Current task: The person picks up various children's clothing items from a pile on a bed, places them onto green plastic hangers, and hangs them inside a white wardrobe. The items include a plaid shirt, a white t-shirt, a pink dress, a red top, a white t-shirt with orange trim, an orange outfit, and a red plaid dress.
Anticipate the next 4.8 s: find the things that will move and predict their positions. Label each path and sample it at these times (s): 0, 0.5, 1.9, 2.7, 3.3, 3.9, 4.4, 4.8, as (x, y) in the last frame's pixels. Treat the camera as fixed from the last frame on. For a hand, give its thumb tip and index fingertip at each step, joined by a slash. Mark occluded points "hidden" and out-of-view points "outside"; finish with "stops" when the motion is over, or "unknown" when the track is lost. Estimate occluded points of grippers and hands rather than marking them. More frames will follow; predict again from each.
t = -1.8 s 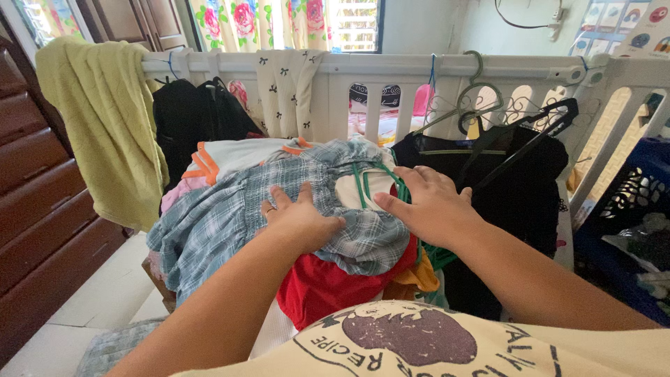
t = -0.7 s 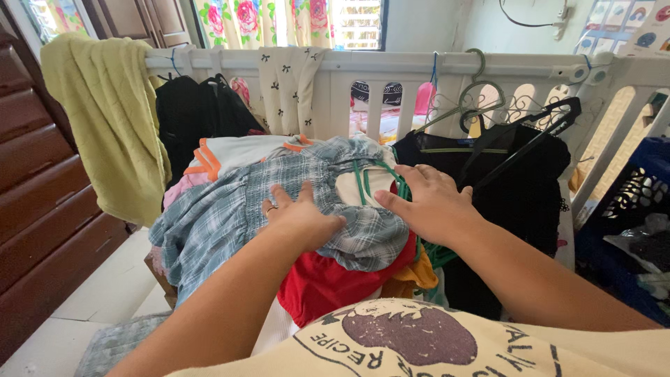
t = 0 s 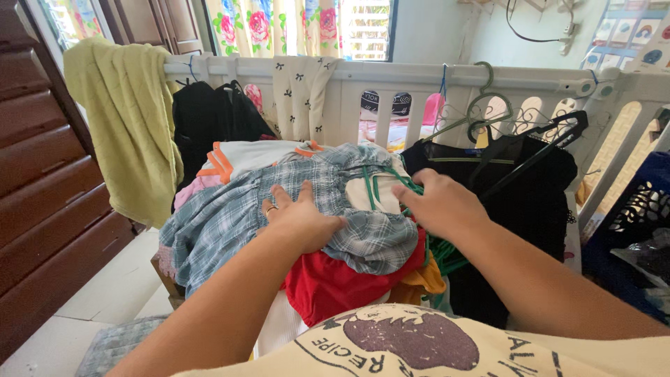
blue plaid dress on green hanger: (290, 204) (290, 202) (661, 256) outside hidden hidden hidden hidden
left hand: (347, 223)/(305, 182) (340, 226)/(299, 185) (429, 196)/(432, 202) (586, 262)/(597, 280) outside unknown
right hand: (395, 190)/(418, 182) (410, 204)/(425, 211) outside unknown

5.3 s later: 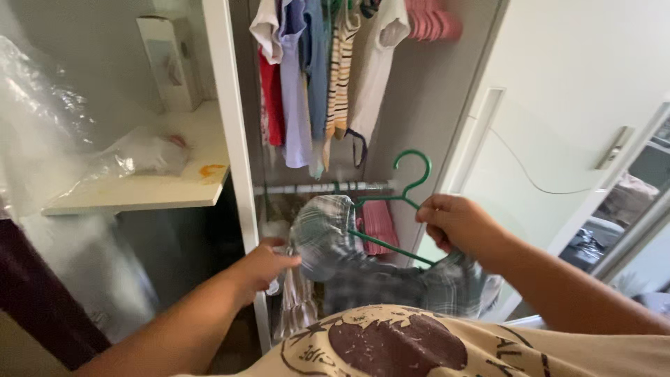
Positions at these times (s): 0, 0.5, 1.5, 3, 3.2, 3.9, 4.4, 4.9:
blue plaid dress on green hanger: (382, 278) (311, 266) (316, 277) (315, 275) (315, 275) hidden hidden hidden
left hand: (299, 257)/(286, 244) (284, 265)/(287, 260) (250, 267)/(255, 268) (296, 241)/(288, 238) (283, 250)/(272, 248) outside unknown
right hand: (424, 214)/(420, 225) (324, 238)/(324, 244) (342, 239)/(342, 243) (301, 239)/(313, 236) (280, 236)/(290, 234) outside unknown

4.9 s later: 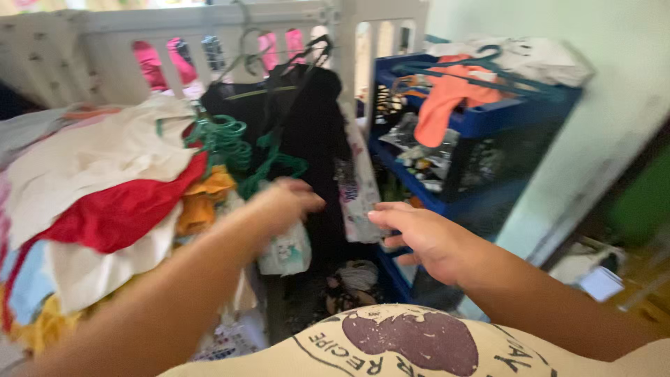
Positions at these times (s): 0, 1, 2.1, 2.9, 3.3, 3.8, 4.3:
white ribbed t-shirt on green hanger: (99, 162) (59, 146) (388, 168) (427, 202) (465, 179) (447, 198) (450, 176)
left hand: (321, 205)/(312, 194) (153, 110)/(126, 122) (241, 32)/(242, 47) (420, 106)/(384, 111) (387, 132)/(357, 129) (388, 92)/(370, 94) (391, 64)/(359, 78)
right hand: (372, 212)/(372, 214) (261, 188)/(263, 191) (453, 55)/(434, 56) (437, 65)/(427, 78) (425, 59)/(426, 64) (428, 56)/(429, 63) (458, 27)/(456, 35)

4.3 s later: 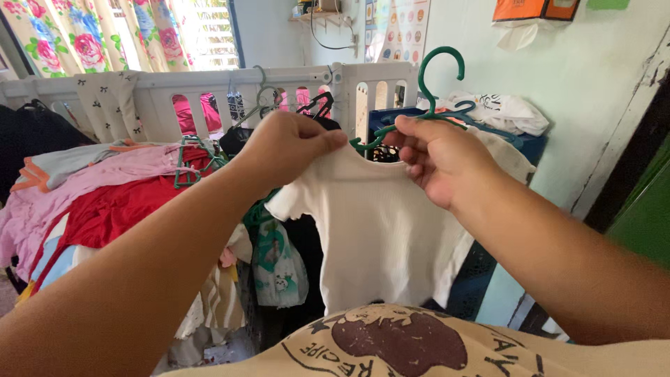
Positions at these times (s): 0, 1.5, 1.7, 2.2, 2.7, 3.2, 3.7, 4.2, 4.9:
white ribbed t-shirt on green hanger: (382, 220) outside outside outside hidden hidden hidden hidden hidden
left hand: (349, 144)/(334, 151) outside/(665, 197) outside outside unknown
right hand: (401, 122)/(402, 127) outside outside unknown

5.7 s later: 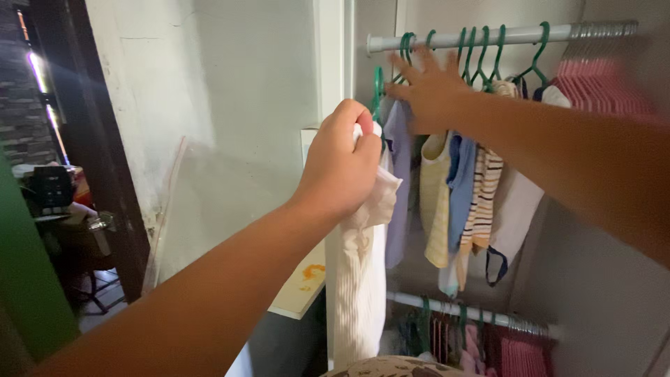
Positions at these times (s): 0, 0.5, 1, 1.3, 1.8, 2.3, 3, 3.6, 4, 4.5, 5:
white ribbed t-shirt on green hanger: (361, 251) (367, 246) (380, 194) (387, 185) (437, 177) (379, 185) stops
bunch of assorted children's tops on green hangers: (461, 178) (462, 178) (472, 189) (487, 190) (485, 181) (437, 166) stops
left hand: (368, 137)/(364, 132) (379, 126)/(375, 123) (391, 67)/(386, 54) (428, 64)/(426, 56) (473, 118)/(457, 78) (353, 190)/(341, 148) unknown
right hand: (422, 130)/(390, 88) (433, 125)/(413, 116) (447, 120)/(439, 111) (492, 116)/(470, 109) (491, 125)/(471, 116) (374, 194)/(394, 175) unknown

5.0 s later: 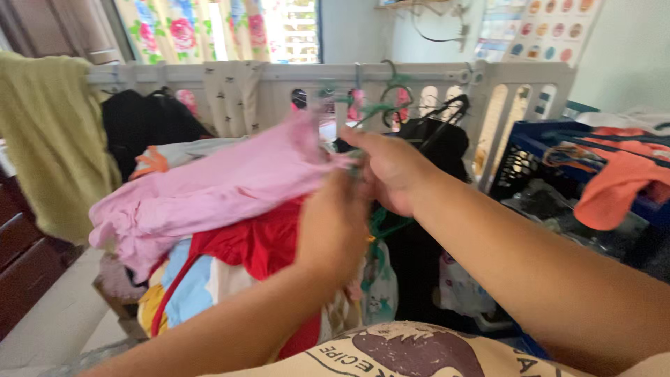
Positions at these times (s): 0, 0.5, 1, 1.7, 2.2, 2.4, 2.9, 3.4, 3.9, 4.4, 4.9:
pink strappy dress on green hanger: (215, 188) (265, 233) (494, 241) outside outside outside outside outside hidden hidden hidden
left hand: (365, 187)/(357, 184) (320, 163)/(310, 132) (431, 171)/(441, 162) (535, 236)/(518, 251) (544, 198)/(527, 203) (559, 228)/(544, 230) (609, 289)/(596, 286) outside outside unknown
right hand: (351, 131)/(337, 145) (446, 118)/(420, 124) outside outside outside outside outside unknown

